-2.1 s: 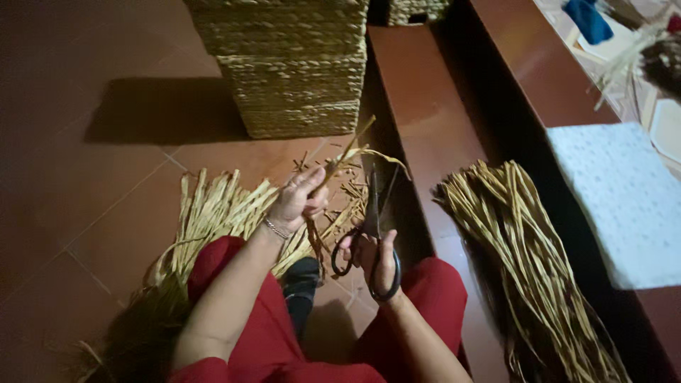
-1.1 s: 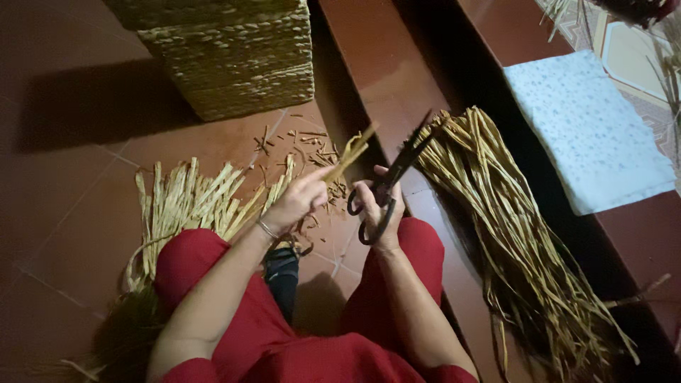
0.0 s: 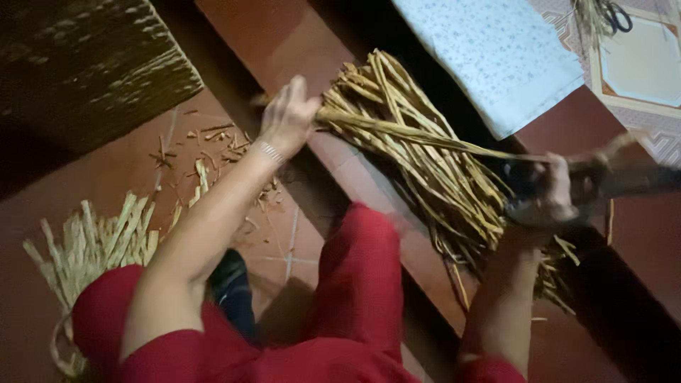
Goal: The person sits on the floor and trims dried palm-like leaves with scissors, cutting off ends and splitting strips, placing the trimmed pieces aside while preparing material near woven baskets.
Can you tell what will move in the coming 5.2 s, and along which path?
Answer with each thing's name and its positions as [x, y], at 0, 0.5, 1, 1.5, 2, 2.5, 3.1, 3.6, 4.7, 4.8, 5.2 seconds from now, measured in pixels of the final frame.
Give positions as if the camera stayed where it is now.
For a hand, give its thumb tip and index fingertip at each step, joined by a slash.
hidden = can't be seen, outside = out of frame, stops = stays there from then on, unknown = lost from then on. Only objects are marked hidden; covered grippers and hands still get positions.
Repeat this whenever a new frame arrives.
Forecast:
large black scissors: [591, 185] [553, 236] [560, 225] [455, 177] [331, 120] [327, 127] [298, 132] [291, 112] [222, 206] [220, 213] [260, 195]
small bunch of thin dried leaf strips: [426, 137] [415, 172] hidden hidden hidden hidden hidden hidden hidden hidden hidden
small bunch of broad dried leaf strips: [198, 191] [198, 191] [198, 191] [198, 191] [198, 191] [186, 229] [142, 198] [243, 148] [183, 155] [177, 156] [170, 159]
left hand: [310, 105]/[314, 108] [339, 151]/[341, 140] [210, 181]/[208, 175] [169, 240]/[166, 240] [207, 248]/[190, 249] [208, 234]/[200, 236] [168, 186]/[173, 191] [263, 159]/[266, 156] [187, 124]/[193, 119] [183, 125]/[192, 119] [177, 132]/[187, 133]
right hand: [554, 156]/[562, 157] [541, 204]/[559, 210] [558, 208]/[559, 215] [536, 143]/[540, 137] [337, 117]/[319, 120] [322, 129]/[313, 131] [279, 144]/[282, 134] [259, 120]/[270, 108] [229, 212]/[217, 191] [229, 225]/[215, 201] [239, 196]/[236, 170]

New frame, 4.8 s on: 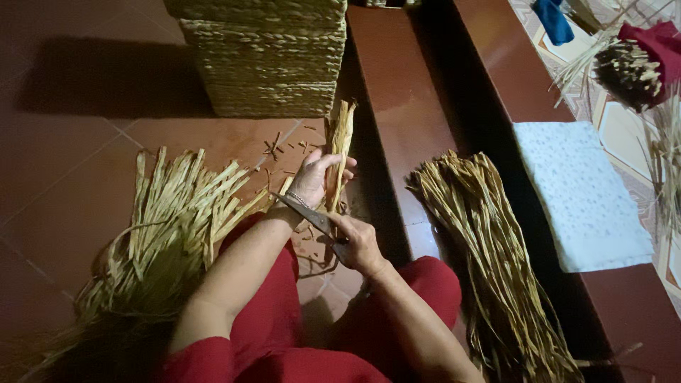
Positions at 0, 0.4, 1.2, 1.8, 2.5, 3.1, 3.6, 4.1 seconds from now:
large black scissors: [323, 223] [365, 227] [383, 201] [400, 195] [374, 194] [386, 191] [373, 198] [361, 197]
small bunch of broad dried leaf strips: [336, 170] [324, 169] [317, 179] [314, 176] [326, 185] [328, 178] [321, 181] [319, 179]
left hand: [341, 150]/[345, 148] [332, 152]/[334, 155] [330, 170]/[330, 169] [328, 169]/[326, 164] [338, 169]/[339, 172] [346, 174]/[337, 167] [332, 162]/[336, 165] [327, 158]/[336, 158]
right hand: [323, 236]/[327, 213] [350, 219]/[356, 199] [384, 206]/[377, 195] [399, 200]/[385, 203] [381, 202]/[361, 190] [390, 197]/[369, 199] [374, 205]/[360, 206] [362, 205]/[352, 205]

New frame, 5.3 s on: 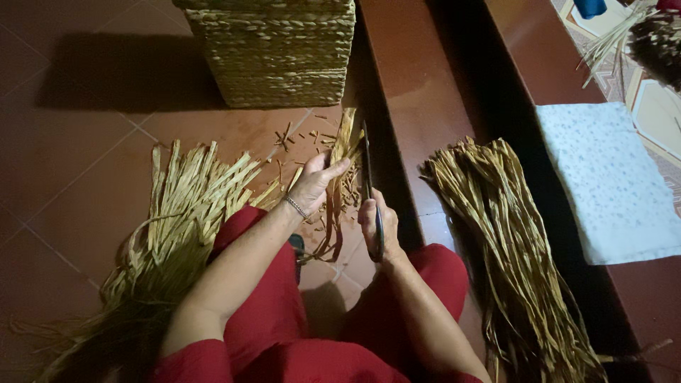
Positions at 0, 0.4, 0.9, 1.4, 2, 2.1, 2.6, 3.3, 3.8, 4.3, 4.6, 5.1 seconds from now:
large black scissors: [369, 189] [371, 188] [375, 187] [400, 184] [416, 187] [414, 186] [407, 187] [382, 190] [389, 189] [405, 182] stops
small bunch of broad dried leaf strips: [337, 170] [335, 174] [337, 172] [354, 188] [357, 192] [356, 193] [349, 186] [340, 176] [345, 177] [362, 186] [370, 191] [365, 200]
left hand: [347, 159]/[350, 152] [347, 162]/[348, 155] [346, 160]/[348, 156] [365, 183]/[364, 188] [365, 184]/[370, 181] [363, 185]/[370, 182] [363, 180]/[366, 187] [351, 167]/[347, 179] [354, 172]/[353, 181] [367, 182]/[370, 176] [373, 189]/[374, 172] [366, 187]/[368, 176]
right hand: [369, 197]/[364, 185] [376, 196]/[365, 183] [376, 195]/[369, 184] [377, 191]/[382, 189] [391, 190]/[402, 180] [389, 191]/[400, 180] [392, 187]/[390, 182] [383, 195]/[377, 182] [390, 193]/[380, 201] [382, 183]/[386, 176] [382, 188]/[392, 175] [378, 191]/[393, 176]

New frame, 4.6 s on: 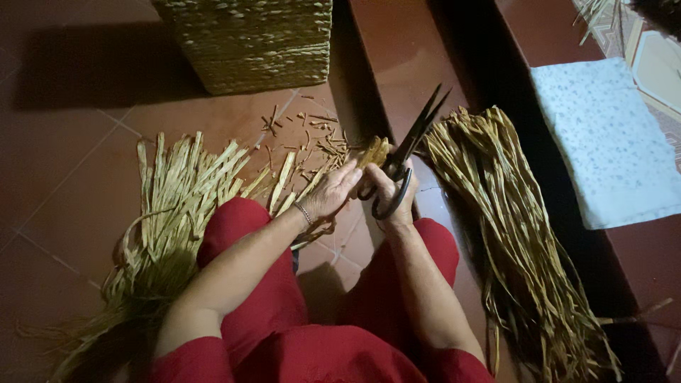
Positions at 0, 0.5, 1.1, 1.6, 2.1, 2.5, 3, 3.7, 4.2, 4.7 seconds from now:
large black scissors: [399, 160] [397, 159] [392, 160] [389, 161] [391, 160] [416, 151] [433, 161] [405, 218] [373, 251] [376, 254]
small bunch of broad dried leaf strips: [360, 170] [355, 180] [351, 183] [345, 186] [342, 187] [353, 188] [360, 165] [308, 164] [304, 164] [303, 170]
left hand: [363, 167]/[363, 150] [355, 167]/[356, 154] [355, 175]/[359, 156] [354, 166]/[354, 155] [355, 171]/[352, 153] [357, 169]/[354, 161] [328, 134]/[345, 141] [257, 90]/[271, 90] [271, 81]/[280, 84] [298, 95]/[295, 100]
right hand: [371, 166]/[380, 151] [367, 170]/[382, 152] [364, 171]/[377, 152] [364, 172]/[375, 152] [363, 173]/[377, 150] [386, 161]/[402, 145] [397, 172]/[416, 150] [395, 238]/[390, 217] [375, 274]/[368, 256] [372, 263]/[372, 237]

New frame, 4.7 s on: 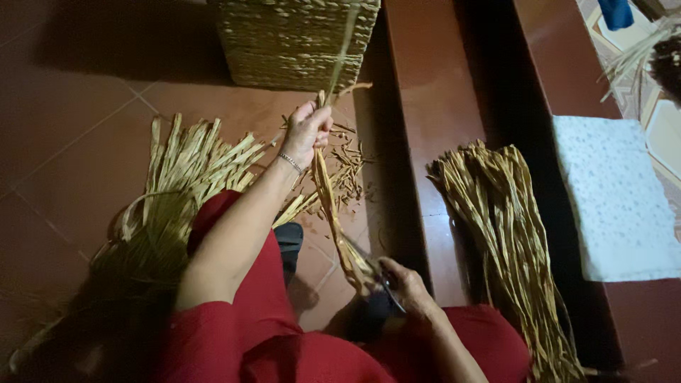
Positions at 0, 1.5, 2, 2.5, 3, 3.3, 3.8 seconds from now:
large black scissors: [378, 274] [417, 213] [436, 214] [446, 213] [456, 216] [455, 216] [424, 215]
small bunch of broad dried leaf strips: [322, 181] [342, 159] [331, 170] [329, 167] [327, 171] [327, 171] [319, 155]
left hand: [332, 107]/[327, 112] [353, 159]/[360, 154] [336, 172]/[346, 169] [337, 168]/[345, 169] [334, 172]/[342, 170] [334, 173]/[341, 172] [328, 152]/[337, 152]
right hand: [373, 283]/[377, 257] [435, 219]/[399, 210] [456, 223]/[425, 200] [460, 224]/[428, 215] [478, 237]/[437, 202] [475, 235]/[435, 209] [423, 217]/[419, 216]

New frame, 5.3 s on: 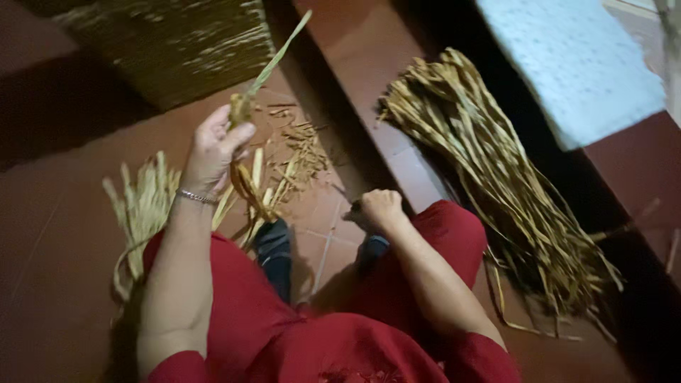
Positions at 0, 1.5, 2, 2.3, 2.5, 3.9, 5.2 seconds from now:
large black scissors: [356, 207] hidden hidden [289, 201] [296, 193] [384, 187] [340, 161]
small bunch of broad dried leaf strips: [237, 144] [587, 230] hidden hidden hidden hidden hidden
pale dried leaf strip: [256, 176] [256, 176] [256, 176] [256, 176] [256, 176] [256, 176] [257, 154]
left hand: [247, 122]/[251, 106] [594, 272]/[577, 261] unknown
right hand: [340, 218]/[364, 207] [349, 223]/[364, 214] [307, 225]/[316, 210] [292, 211]/[299, 196] [297, 197]/[307, 186] [370, 196]/[388, 180] [329, 171]/[337, 159]

